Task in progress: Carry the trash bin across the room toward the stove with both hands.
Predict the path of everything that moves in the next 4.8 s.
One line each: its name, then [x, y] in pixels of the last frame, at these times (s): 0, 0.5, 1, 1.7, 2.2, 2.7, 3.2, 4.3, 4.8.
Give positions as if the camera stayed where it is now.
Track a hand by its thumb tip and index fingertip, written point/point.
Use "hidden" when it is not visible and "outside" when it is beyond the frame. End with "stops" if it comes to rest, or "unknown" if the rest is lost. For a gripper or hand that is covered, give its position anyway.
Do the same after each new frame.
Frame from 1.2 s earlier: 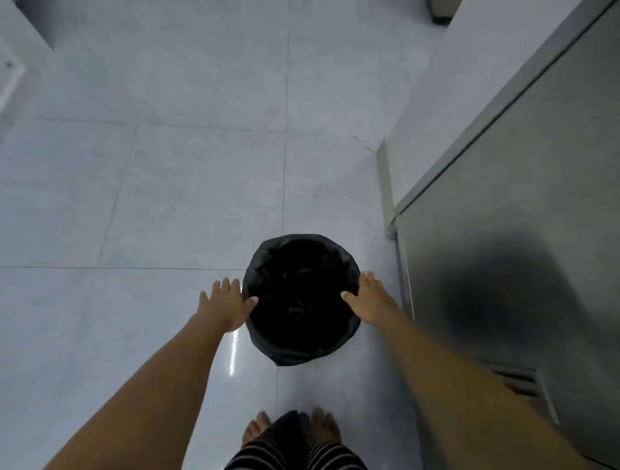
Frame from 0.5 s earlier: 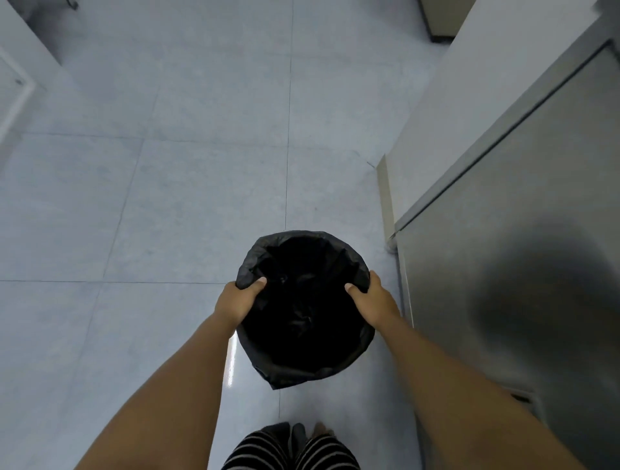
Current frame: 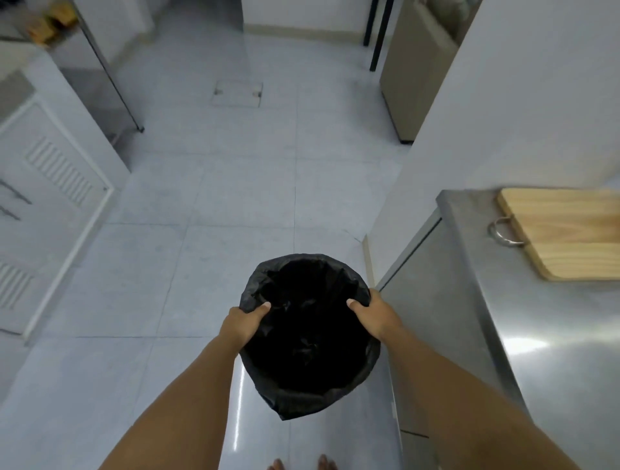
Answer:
black trash bin with bag liner: [309, 332] [302, 293] [314, 211] [329, 125] [323, 80] [334, 47] [334, 28] outside outside
left hand: [268, 301]/[255, 312] [260, 254]/[249, 261] [281, 169]/[266, 183] [302, 82]/[285, 114] [304, 44]/[289, 69] [316, 14]/[302, 44] outside/[305, 28] outside outside
right hand: [349, 298]/[362, 294] [347, 248]/[366, 247] [352, 170]/[369, 178] [355, 96]/[368, 109] [346, 54]/[357, 69] [354, 25]/[363, 39] [350, 9]/[358, 22] outside outside

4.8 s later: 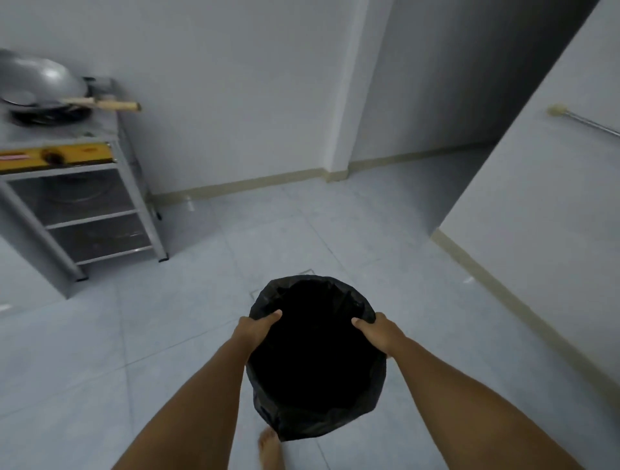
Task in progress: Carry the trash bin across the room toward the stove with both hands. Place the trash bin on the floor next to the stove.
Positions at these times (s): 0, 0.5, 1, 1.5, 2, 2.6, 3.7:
black trash bin with bag liner: [316, 355] [257, 262] [240, 206] [217, 179] [198, 179] [201, 211] [196, 206]
left hand: [284, 309]/[263, 322] [220, 232]/[207, 252] [205, 180]/[199, 202] [186, 160]/[181, 180] [175, 166]/[171, 182] [182, 201]/[178, 221] [183, 210]/[172, 215]
right hand: [351, 317]/[370, 319] [280, 226]/[295, 231] [255, 174]/[268, 180] [227, 153]/[239, 160] [209, 162]/[220, 168] [211, 199]/[219, 200] [211, 202]/[218, 197]

